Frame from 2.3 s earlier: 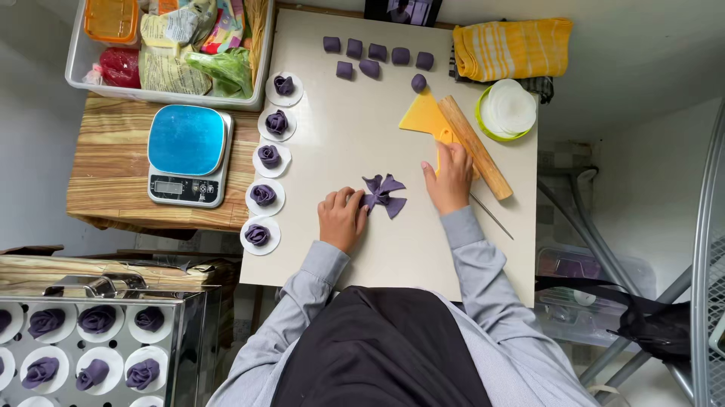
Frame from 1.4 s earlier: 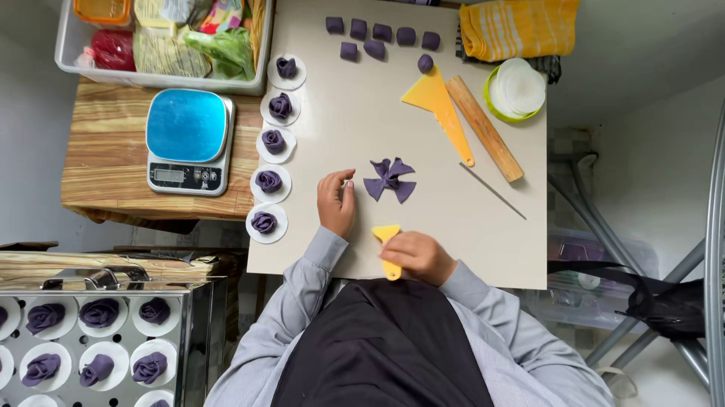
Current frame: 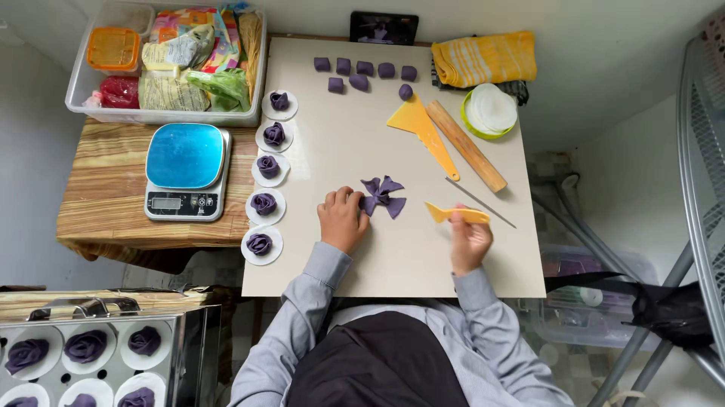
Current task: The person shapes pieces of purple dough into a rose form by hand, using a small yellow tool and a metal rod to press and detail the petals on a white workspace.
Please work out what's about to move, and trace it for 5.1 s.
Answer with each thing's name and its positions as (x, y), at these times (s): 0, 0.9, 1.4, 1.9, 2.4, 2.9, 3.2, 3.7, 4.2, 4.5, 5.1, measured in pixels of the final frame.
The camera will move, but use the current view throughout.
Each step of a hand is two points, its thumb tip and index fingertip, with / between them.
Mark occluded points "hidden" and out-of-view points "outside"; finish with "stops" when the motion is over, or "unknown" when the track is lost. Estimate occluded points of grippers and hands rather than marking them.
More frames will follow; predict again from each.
small yellow scraper: (457, 215) (468, 225) (467, 227) (473, 226) (472, 213) stops
left hand: (361, 214)/(361, 198) (367, 205)/(359, 202) (378, 183)/(378, 179) (375, 183)/(380, 170) (375, 182)/(374, 177) (373, 179)/(379, 176) (372, 180)/(374, 168) (371, 181)/(371, 179) (368, 185)/(372, 172) (369, 184)/(374, 165) (371, 182)/(374, 165)
right hand: (455, 215)/(458, 210) (472, 221)/(473, 212) (470, 219)/(505, 203) (459, 216)/(501, 198) (427, 175)/(427, 163) (377, 178)/(379, 178) stops

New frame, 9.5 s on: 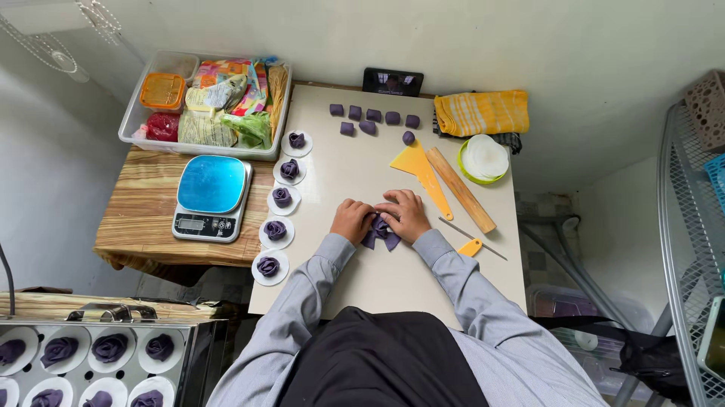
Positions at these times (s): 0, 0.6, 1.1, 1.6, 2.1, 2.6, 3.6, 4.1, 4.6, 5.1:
left hand: (374, 215)/(372, 212) (370, 223)/(372, 212) (371, 233)/(368, 218) (374, 232)/(373, 230) (371, 232)/(372, 223) (377, 235)/(373, 224) (378, 237)/(371, 216) (377, 226)/(371, 216) stops

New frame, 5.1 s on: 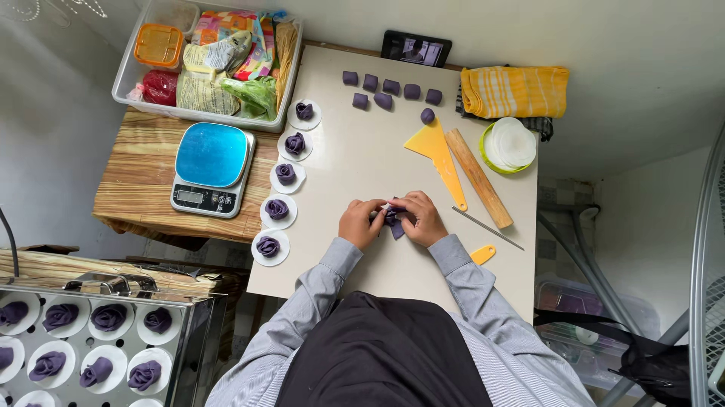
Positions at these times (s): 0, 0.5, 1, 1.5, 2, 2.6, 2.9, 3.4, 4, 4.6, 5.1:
thin metal rod: (487, 228) (487, 228) (487, 228) (487, 228) (487, 228) (487, 228) (487, 228) (487, 228) (477, 230) (424, 236) (424, 240)
left hand: (383, 212)/(384, 204) (382, 224)/(384, 207) (382, 224)/(384, 207) (384, 225)/(384, 207) (376, 222)/(376, 206) (373, 235)/(376, 218) (388, 245)/(394, 234) (389, 247)/(397, 233) (388, 246)/(391, 238) (383, 245)/(389, 237) (381, 246)/(383, 242)
right hand: (398, 215)/(390, 203) (397, 210)/(391, 208) (398, 212)/(392, 204) (399, 209)/(393, 202) (428, 196)/(425, 189) (406, 242)/(406, 225) (403, 240)/(407, 219) (402, 248)/(402, 238) (472, 230)/(473, 229) (415, 237)/(416, 236) (415, 240)/(416, 237)

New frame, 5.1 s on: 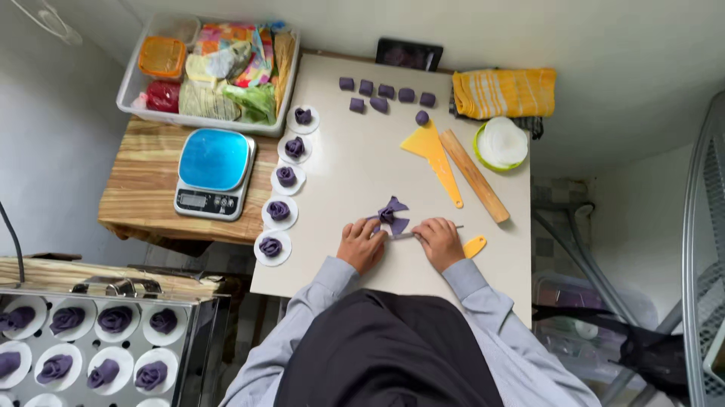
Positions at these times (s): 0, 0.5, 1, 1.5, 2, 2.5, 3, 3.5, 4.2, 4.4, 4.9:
thin metal rod: (421, 233) (423, 222) (418, 219) (419, 222) (416, 215) (413, 211) (415, 213) (418, 220) (416, 225) (417, 216) (413, 213)
left hand: (381, 241)/(382, 236) (384, 233)/(384, 232) (400, 255)/(392, 226) (403, 263)/(393, 231) (405, 258)/(392, 225) (406, 263)/(394, 226) (404, 265)/(392, 225) (398, 268)/(388, 229) (396, 267)/(387, 229) (399, 263)/(385, 225) (398, 258)/(385, 222)
right hand: (414, 234)/(414, 232) (413, 222)/(416, 223) (406, 231)/(403, 214) (402, 247)/(408, 222) (396, 234)/(402, 208) (401, 235)/(401, 206) (402, 240)/(402, 213) (404, 249)/(404, 221) (403, 255)/(406, 227) (399, 245)/(403, 218) (394, 239)/(400, 212)

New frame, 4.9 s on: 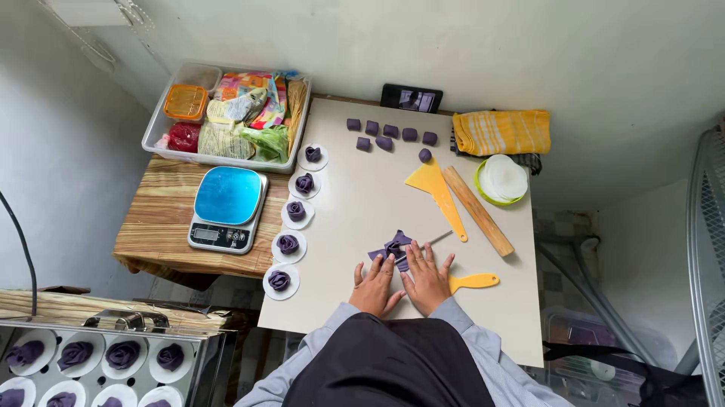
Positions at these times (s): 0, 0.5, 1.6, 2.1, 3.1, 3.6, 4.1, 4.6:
left hand: (406, 293)/(392, 257) (403, 294)/(394, 260) (381, 271)/(364, 244) stops
right hand: (401, 274)/(406, 247) (404, 283)/(411, 257) (389, 264)/(416, 233) (384, 263)/(417, 225) (384, 262)/(416, 223) (386, 263)/(418, 227) (391, 270)/(424, 234) (386, 264)/(420, 226)

